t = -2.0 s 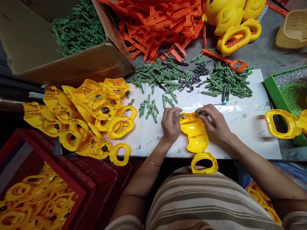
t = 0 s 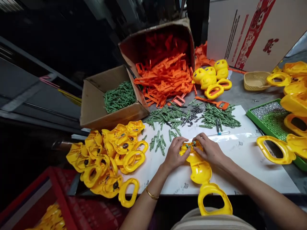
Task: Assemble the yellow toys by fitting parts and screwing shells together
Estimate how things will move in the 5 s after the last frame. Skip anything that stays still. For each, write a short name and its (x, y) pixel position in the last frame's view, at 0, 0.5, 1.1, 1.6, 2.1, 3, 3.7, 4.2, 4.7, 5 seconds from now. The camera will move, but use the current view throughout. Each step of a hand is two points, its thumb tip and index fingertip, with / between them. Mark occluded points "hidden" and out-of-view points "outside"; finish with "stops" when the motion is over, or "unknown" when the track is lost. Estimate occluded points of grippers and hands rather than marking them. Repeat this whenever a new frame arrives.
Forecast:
yellow duck shell half: (201, 170) (202, 166) (202, 166) (202, 164) (201, 166) (204, 165) stops
orange plastic trigger lever: (176, 100) (177, 98) (198, 127) (231, 150) (211, 170) (212, 172) (212, 170) (208, 164) stops
small green plastic rod: (187, 146) (187, 146) (190, 147) (192, 148) (191, 149) stops
small green plastic rod: (194, 144) (194, 145) (197, 145) (199, 146) (198, 145) (200, 146) (198, 144) (197, 145) (196, 144) (199, 146)
left hand: (188, 147)/(189, 142) (180, 93)/(178, 94) (195, 142)/(189, 145) (193, 154)/(187, 140) (194, 153)/(193, 142) (195, 153)/(194, 143) stops
right hand: (195, 145)/(193, 141) (208, 151)/(203, 143) (205, 129)/(205, 120) (225, 147)/(226, 127) (211, 170)/(202, 158) (211, 172)/(202, 159) (212, 170)/(203, 160) (211, 172)/(202, 160) (218, 174)/(204, 159) (213, 172)/(203, 160)

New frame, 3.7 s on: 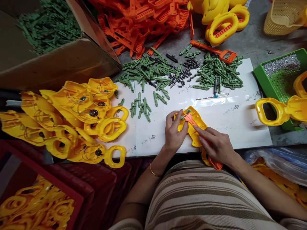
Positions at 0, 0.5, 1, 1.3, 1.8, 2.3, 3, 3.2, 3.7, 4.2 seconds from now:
yellow duck shell half: (195, 132) (196, 132) (195, 132) (195, 132) (196, 133) (196, 131) (190, 135) (195, 141) (192, 140) (190, 138)
orange plastic trigger lever: (201, 137) (198, 131) (197, 129) (200, 130) (199, 130) (199, 131) (193, 138) (199, 149) (196, 147) (195, 147)
small green plastic rod: (182, 118) (182, 119) (181, 119) (182, 118) (182, 119) (184, 116) (177, 119) (180, 123) (179, 123) (177, 123)
small green plastic rod: (189, 111) (188, 111) (187, 111) (189, 113) (190, 113) (191, 111) (185, 115) (189, 118) (186, 119) (185, 119)
left hand: (185, 121)/(184, 109) (184, 121)/(185, 110) (184, 121)/(185, 111) (184, 121)/(185, 111) (186, 121)/(185, 110) (190, 119)/(186, 110) (187, 120)/(181, 111) (189, 124)/(184, 115) (188, 123)/(181, 113) (185, 124)/(180, 116)
right hand: (201, 137)/(193, 127) (200, 138)/(192, 128) (207, 139)/(194, 126) (203, 139)/(194, 127) (202, 137)/(193, 125) (199, 137)/(194, 128) (196, 143)/(192, 143) (205, 103)/(200, 101) (180, 85)/(178, 89) (196, 123)/(195, 117)

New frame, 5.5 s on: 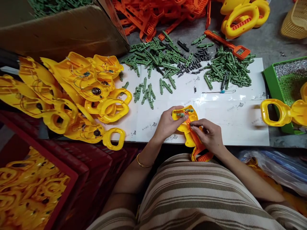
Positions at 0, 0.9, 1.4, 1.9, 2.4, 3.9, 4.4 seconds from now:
yellow duck shell half: (190, 131) (191, 133) (191, 134) (189, 135) (189, 138) (102, 173) (111, 141)
yellow duck shell half with wires and speaker: (90, 88) (90, 88) (90, 88) (90, 88) (90, 88) (98, 90) (151, 106)
orange plastic trigger lever: (197, 141) (198, 142) (196, 138) (194, 141) (201, 136) (113, 175) (124, 151)
small green plastic rod: (180, 114) (183, 118) (182, 125) (183, 128) (183, 132) (71, 172) (73, 127)
small green plastic rod: (190, 111) (192, 113) (189, 117) (191, 121) (191, 123) (79, 163) (88, 118)
left hand: (189, 115)/(185, 109) (187, 119)/(186, 110) (187, 125)/(182, 114) (188, 130)/(184, 118) (188, 132)/(183, 120) (72, 176)/(79, 161) (67, 134)/(104, 107)
right hand: (192, 126)/(190, 124) (193, 125)/(191, 124) (190, 128)/(188, 127) (190, 127)/(188, 127) (189, 130)/(186, 129) (115, 108)/(118, 103) (174, 132)/(172, 124)

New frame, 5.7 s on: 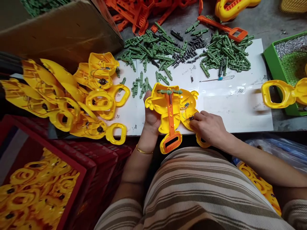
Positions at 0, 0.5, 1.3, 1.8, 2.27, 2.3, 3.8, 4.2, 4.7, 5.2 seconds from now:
yellow duck shell half: (168, 113) (170, 116) (167, 116) (165, 112) (178, 115) (178, 116) (172, 94) (170, 95) (168, 97) (164, 98)
yellow duck shell half with wires and speaker: (189, 113) (188, 115) (187, 119) (197, 115) (207, 104) (206, 103) (182, 116) (181, 116) (180, 117) (177, 118)
orange plastic trigger lever: (171, 123) (172, 127) (171, 126) (170, 125) (184, 124) (184, 125) hidden hidden hidden hidden
small green plastic rod: (164, 91) (166, 95) (159, 94) (153, 89) (166, 97) (167, 98) hidden hidden hidden hidden
small green plastic rod: (177, 92) (178, 95) (171, 93) (162, 86) (175, 94) (176, 95) hidden hidden hidden hidden
left hand: (144, 89)/(161, 87) (155, 94)/(172, 97) (147, 95)/(169, 91) (141, 94)/(167, 87) (155, 96)/(172, 92) (157, 96)/(173, 92) (159, 102)/(176, 94) (157, 105)/(173, 96) (157, 107)/(174, 97) (151, 109)/(172, 97)

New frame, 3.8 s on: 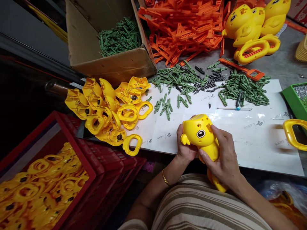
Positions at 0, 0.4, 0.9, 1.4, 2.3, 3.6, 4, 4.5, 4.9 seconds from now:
yellow duck shell half: (194, 118) (192, 118) (191, 120) (187, 121) (189, 122) (186, 113) hidden hidden hidden
yellow duck shell half with wires and speaker: (205, 142) (203, 142) (205, 143) (200, 144) (207, 146) (198, 133) (200, 129) (200, 136) (200, 141)
left hand: (181, 123)/(196, 118) (179, 125)/(193, 119) (180, 128)/(195, 120) (173, 128)/(192, 120) (182, 136)/(204, 120) (179, 121)/(197, 116) (187, 112)/(195, 115) (190, 117)/(198, 117) (189, 122)/(199, 121)
right hand: (202, 149)/(211, 126) (200, 150)/(209, 129) (202, 152)/(211, 129) (198, 154)/(205, 131) (204, 155)/(215, 135) (195, 145)/(205, 121) (194, 143)/(205, 119) (199, 148)/(208, 122) (196, 151)/(203, 125)

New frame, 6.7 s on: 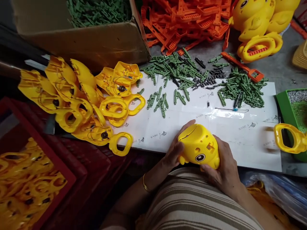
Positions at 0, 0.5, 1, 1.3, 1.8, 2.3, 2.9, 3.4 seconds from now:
yellow duck shell half: (187, 132) (184, 130) (185, 127) (184, 123) (181, 124) hidden hidden hidden
yellow duck shell half with wires and speaker: (204, 152) (202, 148) (201, 145) (198, 140) (195, 140) (195, 133) (199, 129) (197, 127)
right hand: (201, 161)/(212, 136) (199, 159)/(209, 134) (196, 155)/(206, 133) (195, 150)/(206, 130) (194, 150)/(204, 126) (194, 155)/(207, 132) (194, 144)/(208, 128) (192, 141)/(207, 127)

